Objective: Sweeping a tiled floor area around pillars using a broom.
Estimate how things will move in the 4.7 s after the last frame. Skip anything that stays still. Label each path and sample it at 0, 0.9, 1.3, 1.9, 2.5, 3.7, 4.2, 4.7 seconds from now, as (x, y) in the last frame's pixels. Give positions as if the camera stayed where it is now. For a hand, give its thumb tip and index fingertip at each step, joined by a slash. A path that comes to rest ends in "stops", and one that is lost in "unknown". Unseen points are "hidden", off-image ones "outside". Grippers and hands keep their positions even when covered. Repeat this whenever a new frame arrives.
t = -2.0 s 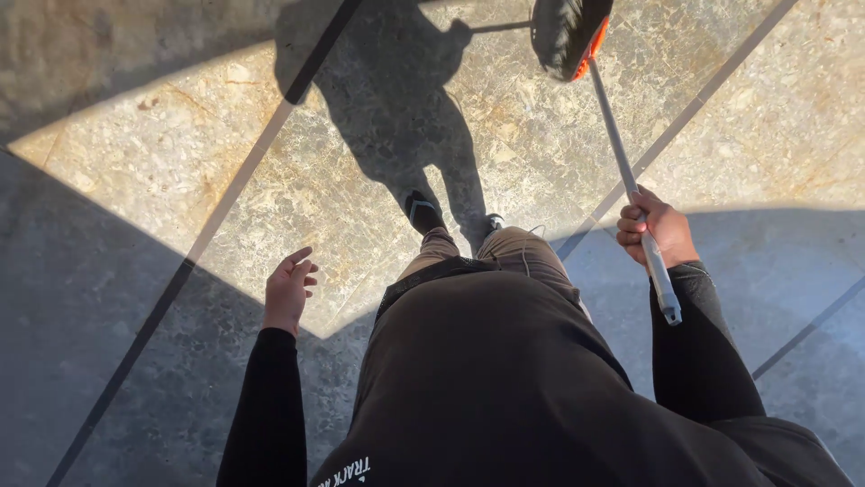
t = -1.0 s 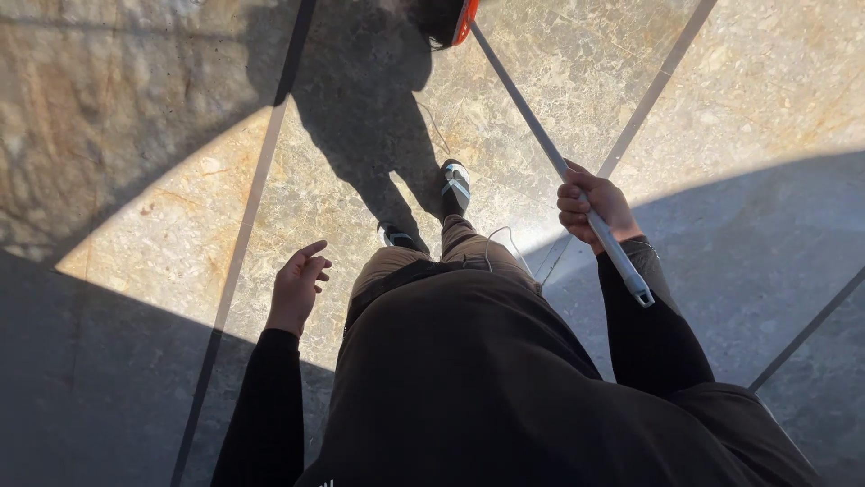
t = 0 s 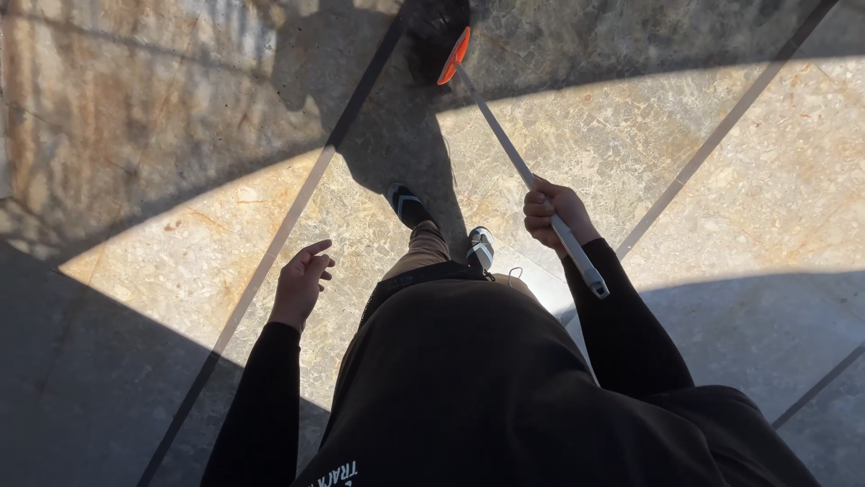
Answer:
broom with grey handle and orange head: (496, 129) (301, 6) outside outside outside outside (369, 183) outside
left hand: (325, 260)/(331, 247) (214, 227)/(222, 217) (232, 223)/(239, 213) (234, 136)/(240, 133) (238, 106)/(244, 104) (339, 118)/(330, 108) (448, 193)/(437, 191) (422, 158)/(411, 158)
right hand: (537, 181)/(541, 194) (373, 44)/(378, 54) outside outside outside outside (379, 116)/(381, 111) outside

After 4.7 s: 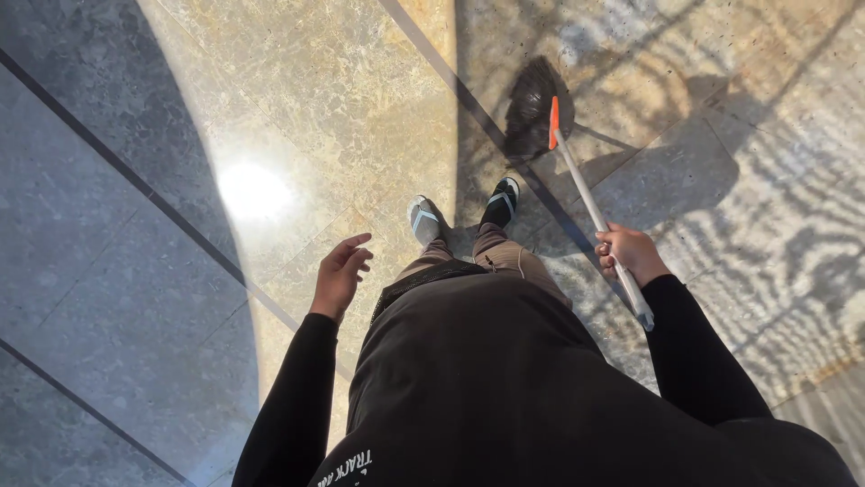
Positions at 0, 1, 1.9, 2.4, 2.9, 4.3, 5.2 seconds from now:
broom with grey handle and orange head: (578, 180) (472, 144) (457, 309) (477, 307) (617, 326) (606, 236) (91, 93)
left hand: (363, 253)/(369, 238) (398, 311)/(396, 294) (364, 403)/(368, 386) (364, 427)/(365, 408) (367, 421)/(370, 404) (313, 378)/(313, 361) (150, 256)/(156, 241)
right hand: (598, 236)/(593, 225) (529, 167)/(518, 162) (545, 358)/(534, 335) (526, 331)/(525, 328) (631, 353)/(638, 364) (611, 252)/(613, 257) (157, 91)/(162, 90)

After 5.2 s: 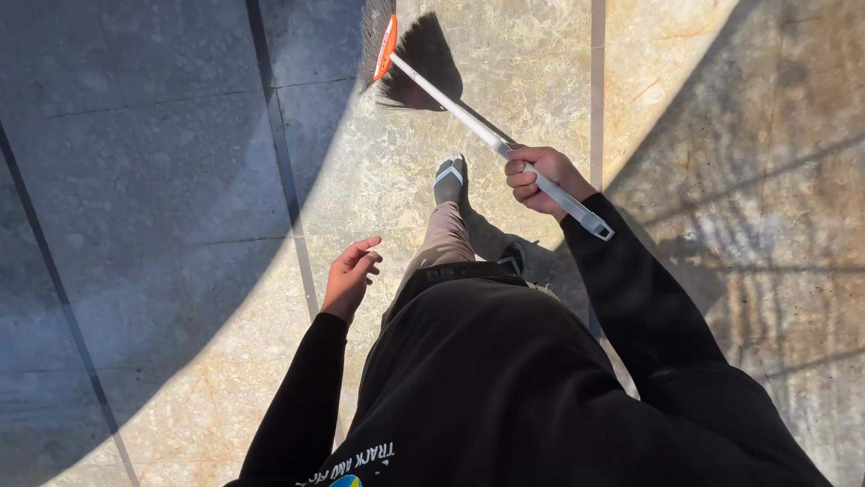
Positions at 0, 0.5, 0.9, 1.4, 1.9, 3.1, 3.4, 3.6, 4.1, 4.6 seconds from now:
broom with grey handle and orange head: (450, 106) (577, 128) (661, 205) (517, 79) (707, 285) outside outside outside (772, 2) (739, 53)
left hand: (372, 255)/(379, 240) (334, 116)/(346, 107) (389, 92)/(404, 85) (425, 109)/(438, 101) (495, 136)/(505, 131) outside outside outside outside outside
right hand: (514, 153)/(507, 147) (604, 182)/(604, 186) (662, 267)/(658, 263) (573, 150)/(556, 144) (695, 335)/(693, 330) outside outside outside (785, 75)/(769, 77) (779, 125)/(753, 125)

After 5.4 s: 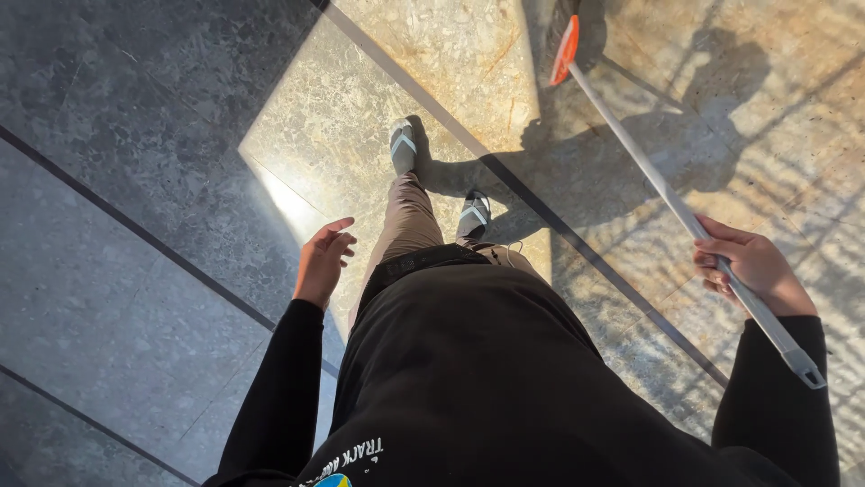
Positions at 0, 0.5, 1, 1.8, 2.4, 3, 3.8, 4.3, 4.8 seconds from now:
broom with grey handle and orange head: (631, 146) (299, 35) (544, 0) outside outside outside outside outside outside
left hand: (346, 238)/(354, 222) (255, 156)/(265, 141) (239, 65)/(252, 52) outside outside outside outside outside outside
right hand: (698, 239)/(686, 218) (366, 71)/(361, 70) (538, 68)/(542, 69) outside outside outside outside outside outside

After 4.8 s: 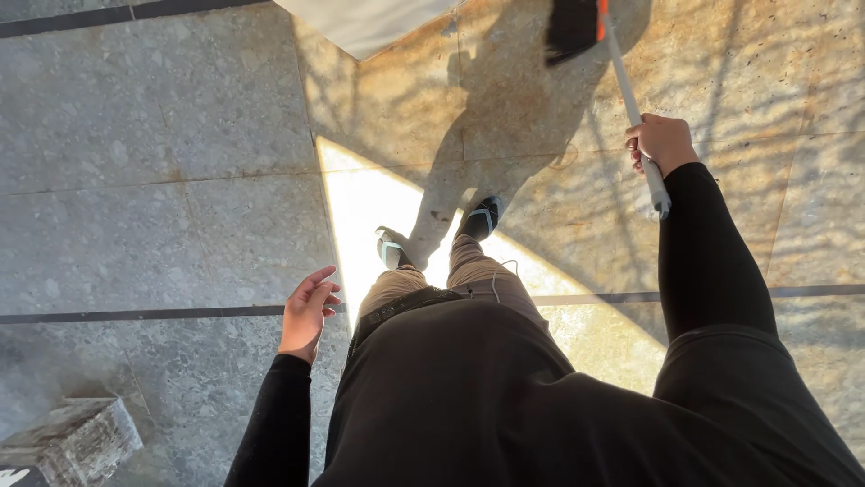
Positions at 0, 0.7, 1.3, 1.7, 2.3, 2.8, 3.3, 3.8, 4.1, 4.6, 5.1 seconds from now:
broom with grey handle and orange head: (622, 78) (571, 188) (704, 150) (629, 255) (670, 219) outside outside outside outside outside outside
left hand: (329, 287)/(334, 271) (367, 138)/(380, 130) (312, 20)/(329, 17) outside/(434, 2) outside outside outside outside outside outside outside
right hand: (626, 135)/(621, 130) (644, 237)/(631, 224) (642, 205)/(647, 202) (590, 306)/(586, 300) (648, 215)/(652, 217) (829, 245)/(832, 248) outside/(852, 187) outside outside outside outside

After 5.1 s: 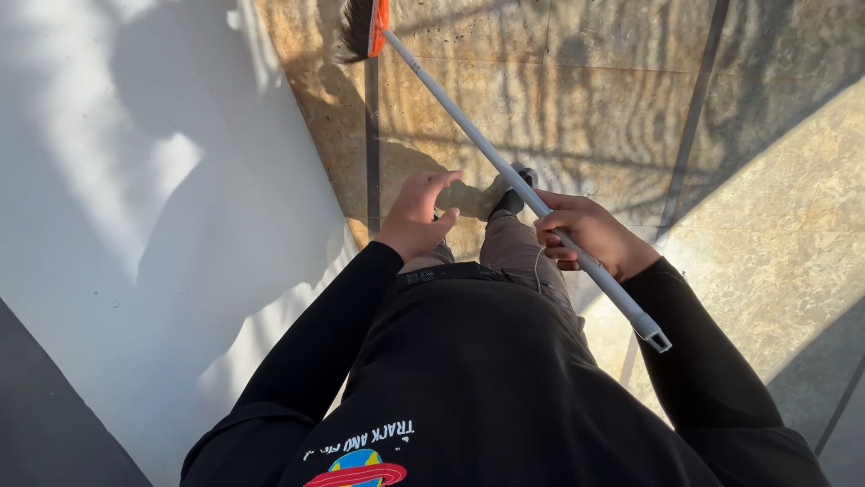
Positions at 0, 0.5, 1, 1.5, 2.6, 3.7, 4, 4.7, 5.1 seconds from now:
broom with grey handle and orange head: (459, 118) (482, 160) (446, 161) outside outside outside outside outside (608, 62)
left hand: (454, 210)/(458, 174) (550, 142)/(543, 127) (495, 137)/(482, 129) outside outside outside outside outside outside
right hand: (541, 220)/(518, 191) (658, 37)/(615, 103) (500, 143)/(509, 149) (476, 51)/(506, 44) outside outside outside (699, 15)/(671, 9) (607, 86)/(611, 89)

